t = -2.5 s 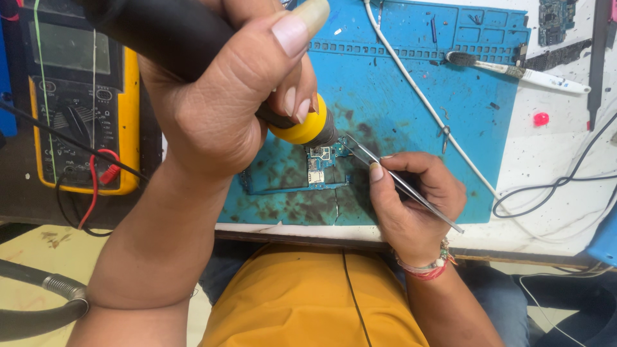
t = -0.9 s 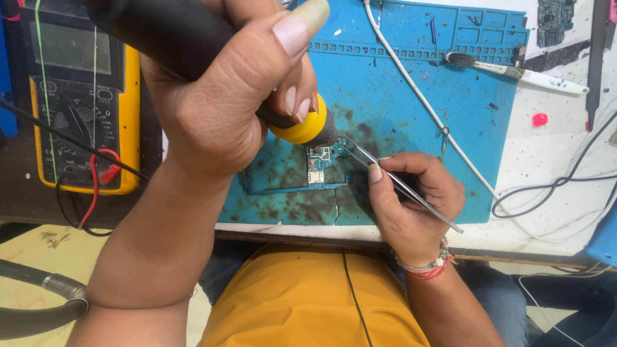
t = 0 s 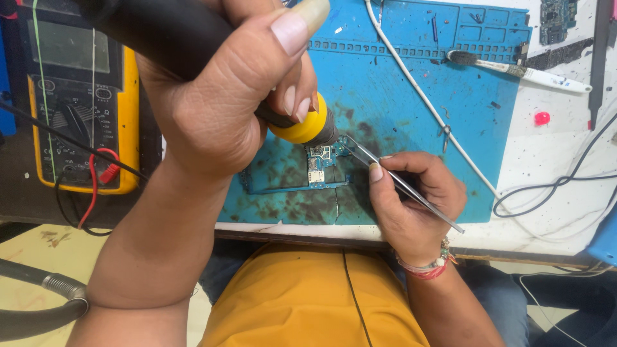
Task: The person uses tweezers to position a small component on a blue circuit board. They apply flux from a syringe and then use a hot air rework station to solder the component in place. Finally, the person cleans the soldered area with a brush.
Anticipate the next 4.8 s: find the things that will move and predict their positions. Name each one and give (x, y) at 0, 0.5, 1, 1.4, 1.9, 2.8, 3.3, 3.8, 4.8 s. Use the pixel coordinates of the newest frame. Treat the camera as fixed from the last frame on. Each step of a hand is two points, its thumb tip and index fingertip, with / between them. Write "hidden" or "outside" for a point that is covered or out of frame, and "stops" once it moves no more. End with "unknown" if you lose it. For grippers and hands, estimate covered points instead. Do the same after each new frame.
black and yellow hot air gun: (202, 49) (205, 50) (205, 50) (206, 51) (202, 52) (167, 222) outside stops
metal tweezers: (404, 183) (404, 183) (404, 182) (404, 183) (404, 183) (428, 186) (423, 207) (528, 197) outside
left hand: (292, 19)/(281, 83) (291, 23)/(282, 81) (292, 25)/(285, 79) (291, 25)/(284, 82) (291, 22)/(284, 81) (41, 128)/(109, 169) outside (25, 246)/(81, 250) (235, 346)/(247, 298)
right hand: (378, 166)/(390, 160) (377, 165)/(390, 160) (377, 165)/(390, 159) (378, 165)/(389, 160) (379, 164)/(390, 160) (407, 156)/(416, 153) (399, 164)/(407, 157) (468, 181)/(525, 162) (332, 274)/(333, 247)

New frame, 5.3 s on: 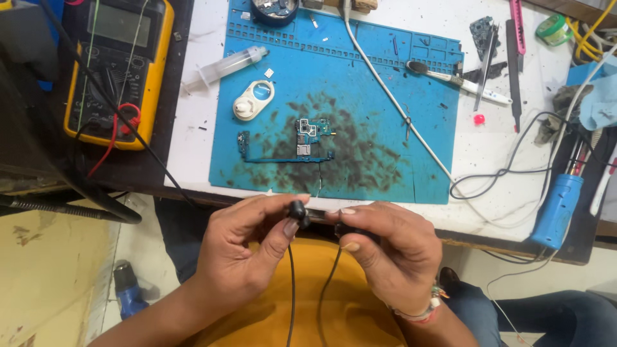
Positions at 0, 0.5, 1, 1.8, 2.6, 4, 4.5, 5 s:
metal tweezers: (485, 69) (485, 69) (485, 69) (485, 69) (485, 69) (435, 142) (388, 138) (384, 133)
left hand: (295, 226)/(305, 199) (324, 243)/(319, 249) (301, 260)/(292, 246) (250, 237)/(245, 224) (299, 162)/(288, 154) (303, 169)/(297, 146) (314, 173)/(299, 136) (316, 174)/(300, 136)
right hand: (351, 237)/(352, 211) (348, 230)/(338, 210) (326, 239)/(324, 224) (355, 163)/(362, 160) (348, 167)/(353, 164) (402, 135)/(410, 134) (363, 144)/(367, 134) (360, 142)/(366, 136)

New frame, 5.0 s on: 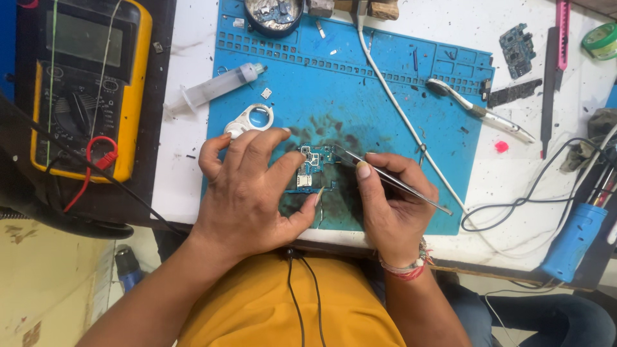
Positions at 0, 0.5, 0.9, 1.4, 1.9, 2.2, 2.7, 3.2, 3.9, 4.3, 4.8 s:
metal tweezers: (393, 180) (394, 180) (393, 180) (390, 181) (391, 183) (392, 183) (390, 182) (389, 182) (398, 185) (409, 183) (415, 192)
blue circuit board with long narrow arm: (308, 171) (307, 170) (308, 171) (309, 171) (308, 172) (308, 172) (309, 172) (308, 172) (308, 173) (314, 171) (327, 166)
right hand: (364, 166)/(371, 158) (364, 165)/(372, 158) (363, 166)/(372, 159) (362, 167)/(370, 159) (363, 168)/(371, 161) (363, 168)/(371, 160) (362, 167)/(369, 159) (360, 168)/(368, 160) (368, 168)/(375, 160) (385, 170)/(403, 159) (390, 181)/(406, 175)

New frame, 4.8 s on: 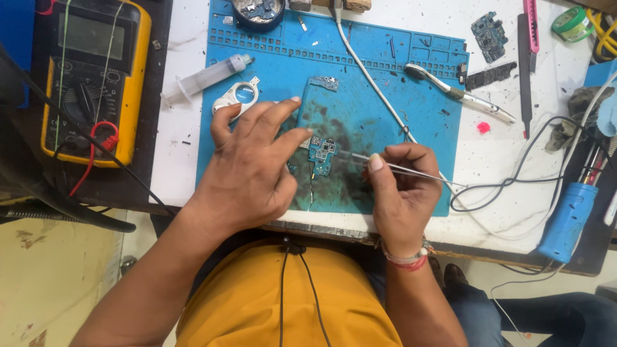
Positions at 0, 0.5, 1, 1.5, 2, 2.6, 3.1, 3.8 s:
metal tweezers: (401, 169) (389, 181) (385, 181) stops
left hand: (290, 173)/(305, 132) (311, 186)/(303, 137) (309, 183)/(300, 143) stops
right hand: (377, 160)/(392, 152) (365, 171)/(376, 167) (361, 171)/(371, 169) (360, 169)/(370, 168) (359, 169)/(369, 168) stops

